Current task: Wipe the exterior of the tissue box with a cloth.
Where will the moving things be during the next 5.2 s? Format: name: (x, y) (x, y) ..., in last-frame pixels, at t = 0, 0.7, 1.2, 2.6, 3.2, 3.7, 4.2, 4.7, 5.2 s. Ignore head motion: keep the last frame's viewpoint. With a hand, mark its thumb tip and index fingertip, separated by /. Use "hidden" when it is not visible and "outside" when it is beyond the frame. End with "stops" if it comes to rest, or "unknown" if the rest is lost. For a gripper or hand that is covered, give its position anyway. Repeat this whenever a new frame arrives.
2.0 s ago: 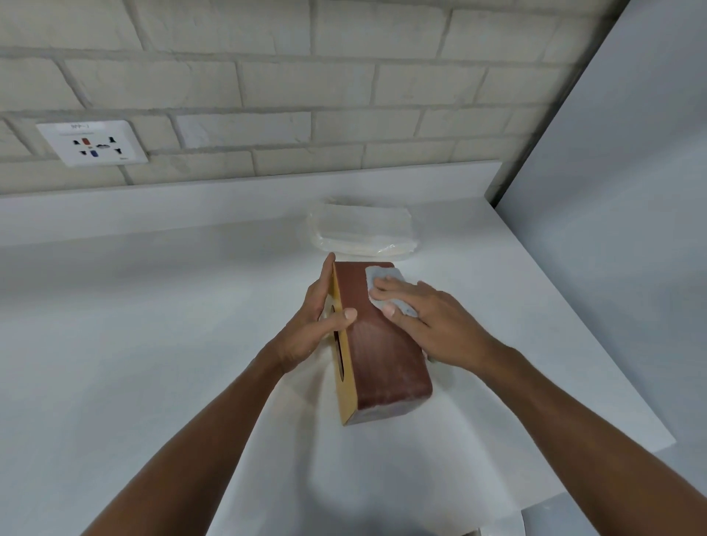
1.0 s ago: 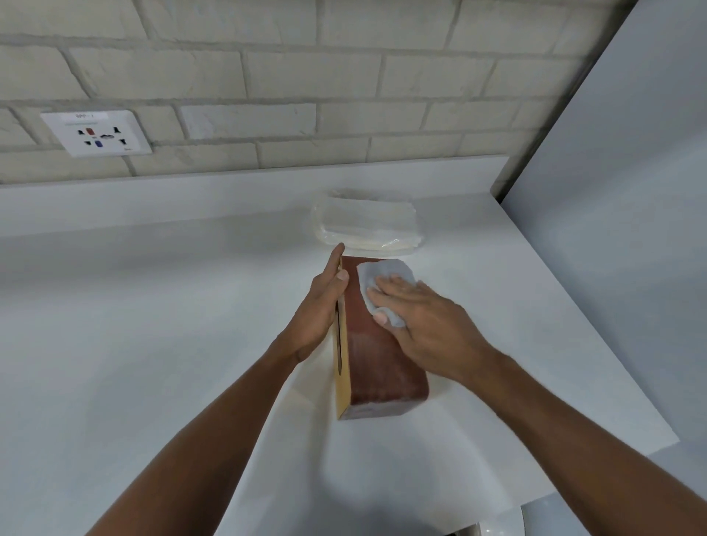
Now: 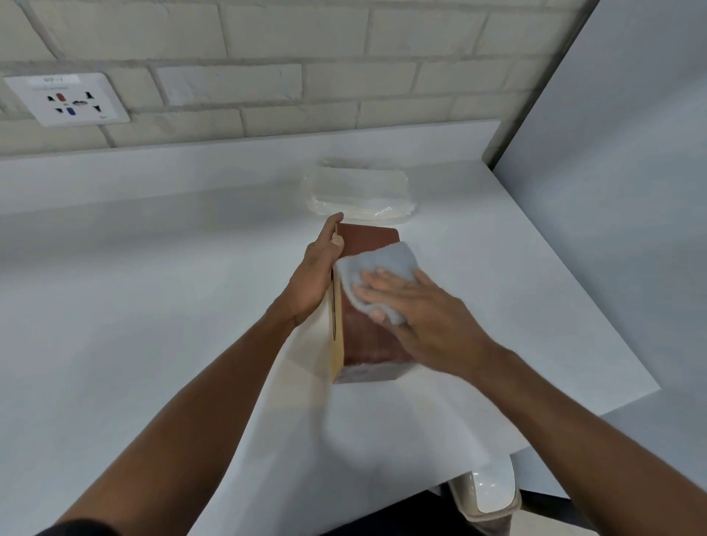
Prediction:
brown tissue box with wooden lid: (370, 304) (372, 301) (363, 298) (365, 286) (366, 297) (370, 301) (371, 299) (371, 300) (373, 293)
grey cleaning cloth: (377, 280) (402, 271) (389, 285) (381, 303) (387, 304) (390, 306) (388, 303) (405, 294) (387, 324)
left hand: (343, 235)/(343, 216) (347, 288)/(319, 232) (353, 280)/(343, 228) (339, 273)/(345, 236) (345, 272)/(348, 239) (348, 269)/(350, 242) stops
right hand: (375, 306)/(356, 281) (402, 281)/(390, 252) (375, 313)/(370, 282) (359, 354)/(340, 317) (369, 346)/(357, 312) (383, 341)/(371, 308) (369, 341)/(356, 309) (405, 320)/(394, 290) (368, 377)/(347, 341)

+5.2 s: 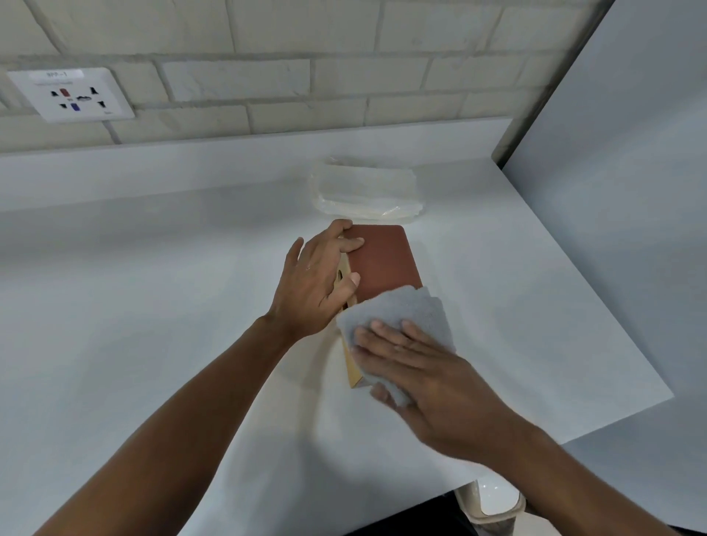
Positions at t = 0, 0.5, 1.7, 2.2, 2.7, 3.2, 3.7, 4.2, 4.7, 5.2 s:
brown tissue box with wooden lid: (382, 296) (380, 306) (383, 308) (390, 309) (384, 307) (382, 308) (380, 306) (385, 305) (389, 302) (394, 295)
grey cleaning cloth: (398, 329) (401, 300) (419, 296) (410, 239) (440, 358) (430, 337) (428, 337) (477, 318) (463, 339) (455, 348)
left hand: (353, 273)/(356, 246) (353, 275)/(356, 247) (352, 275)/(358, 250) (356, 275)/(359, 250) (354, 277)/(358, 251) (353, 276)/(356, 249) (354, 274)/(355, 247) (306, 227)/(306, 202) (351, 404)/(353, 281) (348, 390)/(359, 269)
right hand: (377, 384)/(356, 347) (390, 336)/(378, 302) (417, 321)/(405, 293) (405, 245)/(396, 228) (433, 360)/(422, 328) (429, 350)/(422, 314) (418, 375)/(411, 335) (519, 284)/(487, 277) (476, 301)/(453, 298) (457, 297)/(429, 313)

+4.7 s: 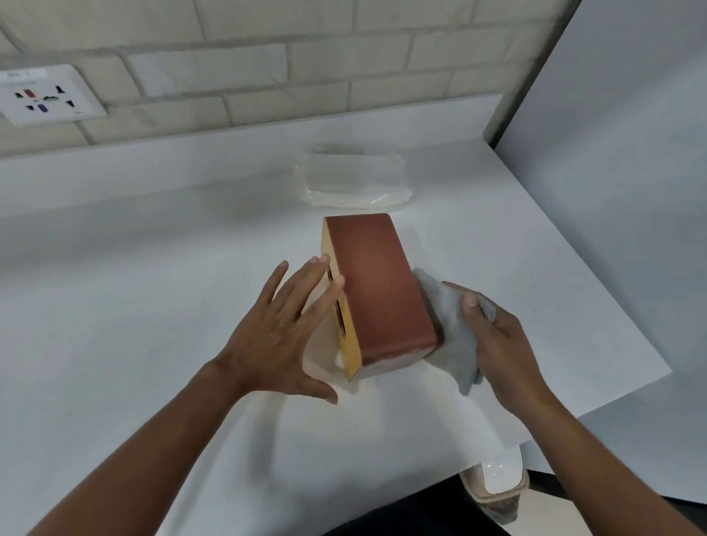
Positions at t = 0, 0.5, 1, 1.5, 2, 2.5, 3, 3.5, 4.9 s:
brown tissue box with wooden lid: (376, 295) (381, 288) (396, 277) (395, 266) (377, 245) (373, 241) (370, 247) (369, 249) (374, 254)
grey cleaning cloth: (453, 328) (446, 338) (471, 293) (460, 284) (437, 241) (428, 196) (352, 162) (356, 171) (385, 179)
left hand: (344, 398)/(340, 275) (342, 384)/(346, 262) (379, 364)/(349, 225) (384, 252)/(338, 155) (347, 188)/(314, 168) (381, 286)/(328, 172) (374, 284)/(320, 170) (375, 282)/(328, 173) (376, 284)/(322, 177)
right hand: (465, 290)/(442, 287) (445, 286)/(418, 304) (489, 240)/(444, 255) (469, 229)/(443, 242) (441, 188)/(412, 199) (402, 143)/(388, 181) (338, 154)/(327, 181) (348, 187)/(328, 174) (373, 177)/(356, 166)

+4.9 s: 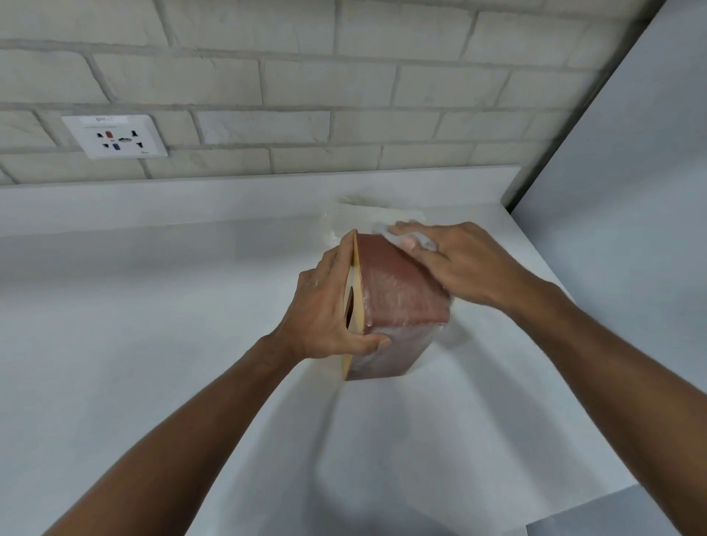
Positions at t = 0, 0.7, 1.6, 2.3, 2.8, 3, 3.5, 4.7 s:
grey cleaning cloth: (411, 239) (404, 231) (380, 241) (422, 243) (383, 239) (393, 242) (401, 242) (404, 252)
right hand: (401, 237)/(385, 224) (378, 261)/(364, 240) (372, 245)/(361, 233) (418, 250)/(404, 239) (377, 254)/(358, 242) (386, 251)/(373, 244) (389, 264)/(371, 241) (391, 284)/(371, 259)

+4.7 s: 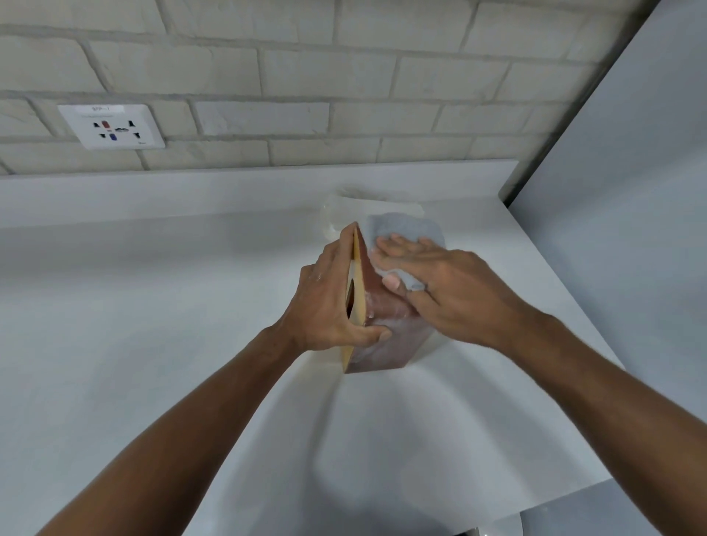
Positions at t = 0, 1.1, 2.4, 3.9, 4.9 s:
grey cleaning cloth: (404, 243) (446, 286) (423, 271) (411, 277) (447, 303)
right hand: (391, 275)/(371, 250) (450, 289)/(429, 266) (429, 291)/(408, 267) (410, 319)/(383, 290) (457, 326)/(437, 293)

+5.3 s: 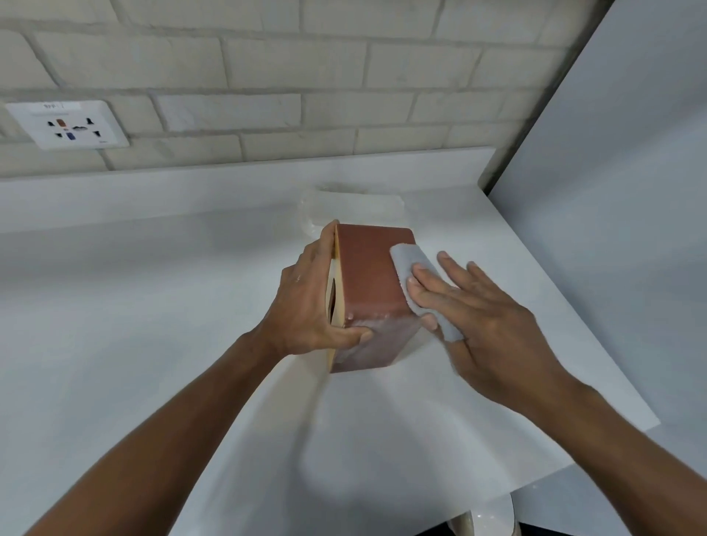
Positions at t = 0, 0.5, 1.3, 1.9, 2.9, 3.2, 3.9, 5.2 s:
brown tissue box with wooden lid: (373, 298) (374, 300) (376, 297) (377, 298) (375, 303) (369, 299) (371, 304) (382, 321)
grey cleaning cloth: (422, 287) (400, 277) (419, 273) (414, 274) (347, 237) (387, 266) (386, 250) (448, 302)
left hand: (379, 327)/(336, 221) (380, 329)/(343, 221) (379, 328)/(337, 220) (381, 327)/(337, 222) (377, 330)/(344, 234) (367, 329)/(344, 225) (370, 323)/(342, 222) (360, 245)/(348, 236)
right hand: (433, 309)/(413, 280) (410, 324)/(387, 284) (431, 295)/(420, 261) (424, 304)/(413, 272) (333, 234)/(323, 222) (369, 315)/(345, 282) (358, 292)/(341, 263) (456, 254)/(432, 245)

